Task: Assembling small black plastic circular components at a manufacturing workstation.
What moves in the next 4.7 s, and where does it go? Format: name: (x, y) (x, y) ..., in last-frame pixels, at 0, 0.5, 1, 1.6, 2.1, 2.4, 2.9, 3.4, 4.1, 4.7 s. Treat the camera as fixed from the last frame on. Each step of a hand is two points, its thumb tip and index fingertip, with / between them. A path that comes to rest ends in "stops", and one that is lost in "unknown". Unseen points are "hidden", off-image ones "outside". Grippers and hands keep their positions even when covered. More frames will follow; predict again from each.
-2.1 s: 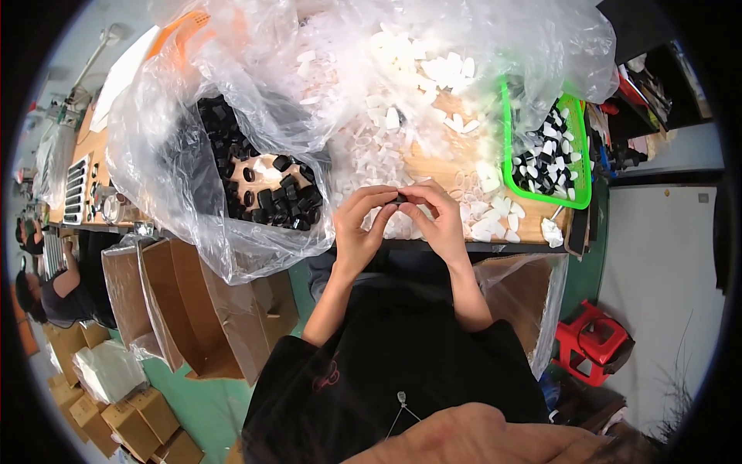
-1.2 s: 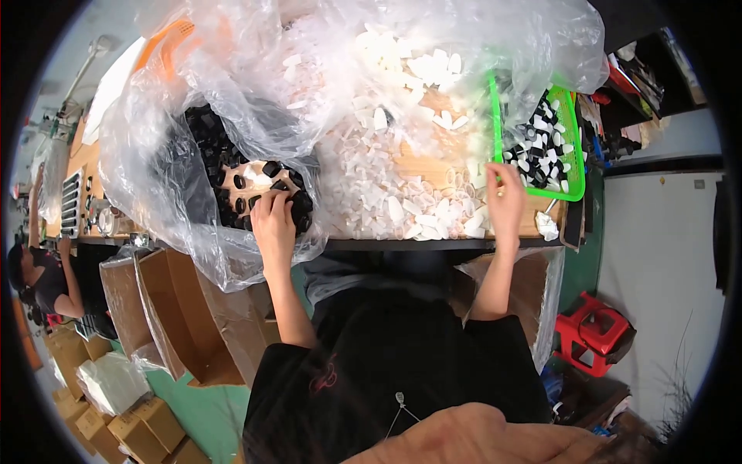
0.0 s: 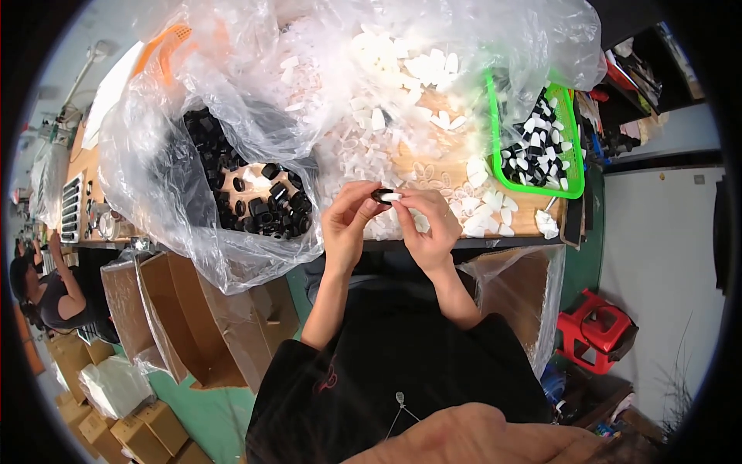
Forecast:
black plastic ring: (381, 196) (383, 202) (382, 201) (378, 204) (382, 201) (383, 203) (386, 201) (395, 198) (375, 215) (369, 201)
white plastic insert: (391, 197) (395, 197) (396, 200) (391, 205) (393, 202) (395, 204) (369, 206) (379, 204) (373, 202) (369, 201)
left hand: (376, 204)/(377, 185) (375, 203)/(378, 184) (371, 203)/(372, 192) (367, 204)/(374, 188) (375, 206)/(379, 190) (367, 203)/(367, 190) (377, 209)/(373, 203) (376, 206)/(378, 208) (375, 225)/(372, 207) (370, 213)/(362, 195)
right hand: (396, 202)/(405, 199) (397, 202)/(407, 199) (391, 207)/(405, 202) (395, 210)/(407, 207) (390, 209)/(401, 204) (385, 216)/(404, 198) (390, 213)/(394, 202) (398, 209)/(397, 200) (394, 205)/(388, 201) (384, 159)/(374, 150)

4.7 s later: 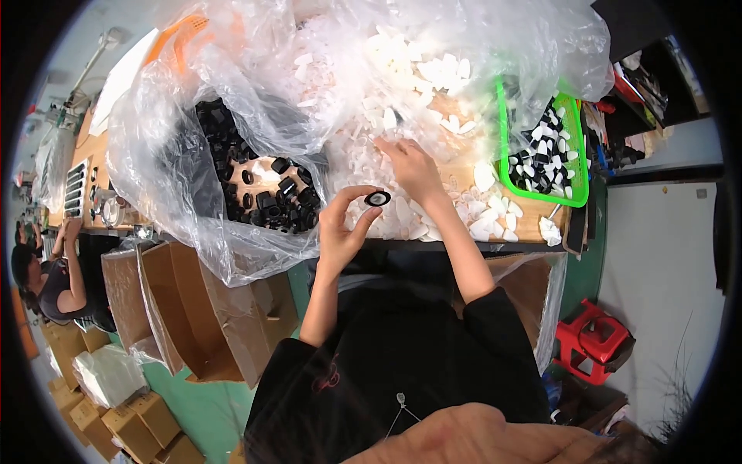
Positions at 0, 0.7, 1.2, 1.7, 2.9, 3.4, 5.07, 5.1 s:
black plastic ring: (378, 198) (389, 195) (392, 198) (385, 197) (390, 200) (399, 207) hidden hidden
white plastic insert: (378, 198) (390, 197) (393, 198) (385, 197) hidden hidden hidden hidden
left hand: (378, 211)/(372, 192) (393, 208)/(387, 188) (394, 209)/(388, 190) (386, 209)/(382, 190) (392, 210)/(393, 192) (390, 212)/(397, 201) (369, 196)/(374, 179) (366, 195)/(371, 179)
right hand: (394, 159)/(384, 149) (404, 197)/(405, 192) (407, 201)/(402, 196) (421, 197)/(418, 189) (402, 211)/(399, 202) (396, 214)/(398, 201) (443, 180)/(442, 168) (451, 182)/(452, 168)

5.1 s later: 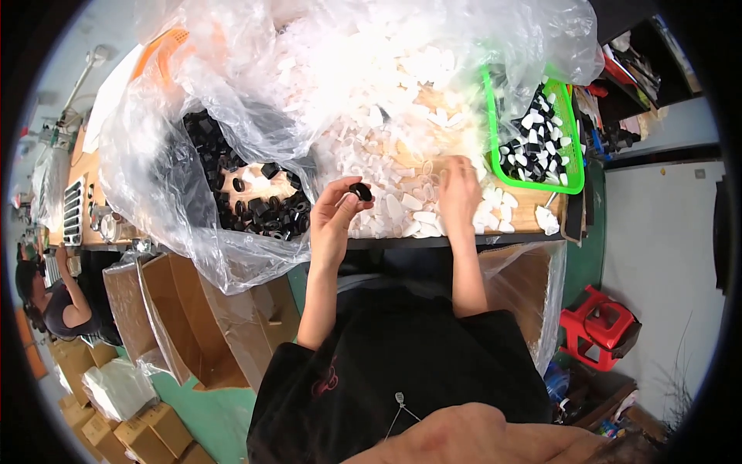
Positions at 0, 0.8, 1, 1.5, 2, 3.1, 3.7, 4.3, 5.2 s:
black plastic ring: (361, 191) (377, 194) (381, 195) (388, 198) (394, 201) (408, 190) (395, 202) (377, 201) (390, 211)
white plastic insert: hidden hidden (425, 191) (399, 199) (402, 203) (393, 199) (384, 209) (377, 203) hidden
left hand: (356, 195)/(360, 178) (369, 198)/(375, 183) (375, 200)/(378, 184) (384, 204)/(386, 187) (380, 201)/(378, 187) (384, 202)/(389, 201) (390, 211)/(392, 202) (381, 212)/(375, 192) (394, 222)/(388, 198)
right hand: (444, 176)/(443, 163) (458, 183)/(462, 171) (426, 200)/(431, 188) (400, 203)/(407, 194) (393, 212)/(408, 194) (411, 200)/(409, 192) (402, 209)/(402, 200) (402, 168)/(403, 159) (395, 216)/(398, 210)

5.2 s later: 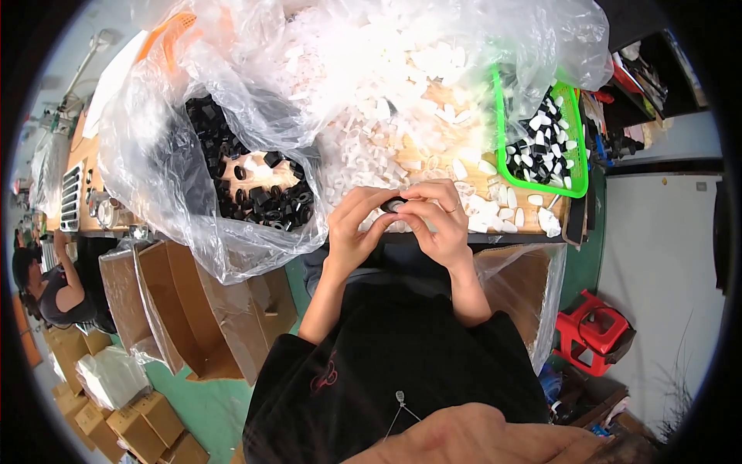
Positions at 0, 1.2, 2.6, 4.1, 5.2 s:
black plastic ring: hidden hidden hidden (383, 193) (404, 193)
left hand: (397, 217)/(393, 193) (391, 208)/(390, 185) (284, 186)/(284, 173) (375, 193)/(380, 182) (373, 193)/(377, 200)
right hand: (400, 211)/(403, 205) (445, 191)/(441, 179) (509, 171)/(509, 163) (393, 200)/(400, 182) (405, 206)/(408, 194)

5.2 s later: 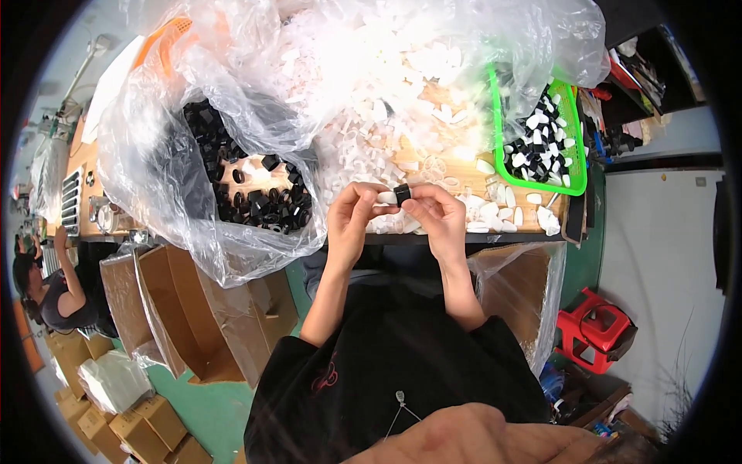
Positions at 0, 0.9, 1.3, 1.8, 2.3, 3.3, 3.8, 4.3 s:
black plastic ring: (402, 194) (402, 193) (396, 203) (381, 196) (386, 194) (381, 193) (378, 189) (386, 197)
left hand: (371, 194)/(376, 202) (387, 197)/(389, 197) (389, 212)/(387, 208) (381, 206)/(376, 187) (387, 204)/(380, 187) (378, 201)/(377, 185) (382, 199)/(378, 180) (382, 201)/(382, 192)
right hand: (404, 207)/(407, 195) (405, 203)/(404, 193) (402, 210)/(402, 202) (418, 164)/(424, 163) (410, 202)/(410, 196) (425, 174)/(421, 168) (398, 192)/(392, 186) (387, 201)/(389, 190)

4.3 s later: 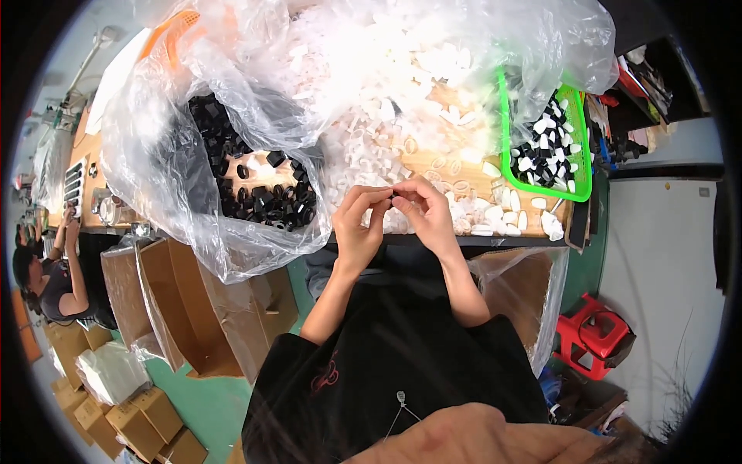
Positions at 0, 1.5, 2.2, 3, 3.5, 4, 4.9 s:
black plastic ring: hidden (380, 183) (377, 178) (388, 189) (398, 191) (404, 190) (372, 195)
white plastic insert: hidden (433, 172) (415, 175) (402, 195) (381, 192) (389, 194) (372, 195)
left hand: (387, 201)/(388, 192) (374, 192)/(374, 172) (366, 184)/(370, 166) (379, 188)/(382, 170) (385, 195)/(386, 190) (379, 194)/(383, 195) (376, 205)/(371, 186)
right hand: (392, 201)/(394, 190) (436, 181)/(439, 174) (414, 184)/(421, 173) (390, 199)/(404, 178) (396, 205)/(408, 193) (405, 206)/(408, 194) (421, 167)/(420, 162)

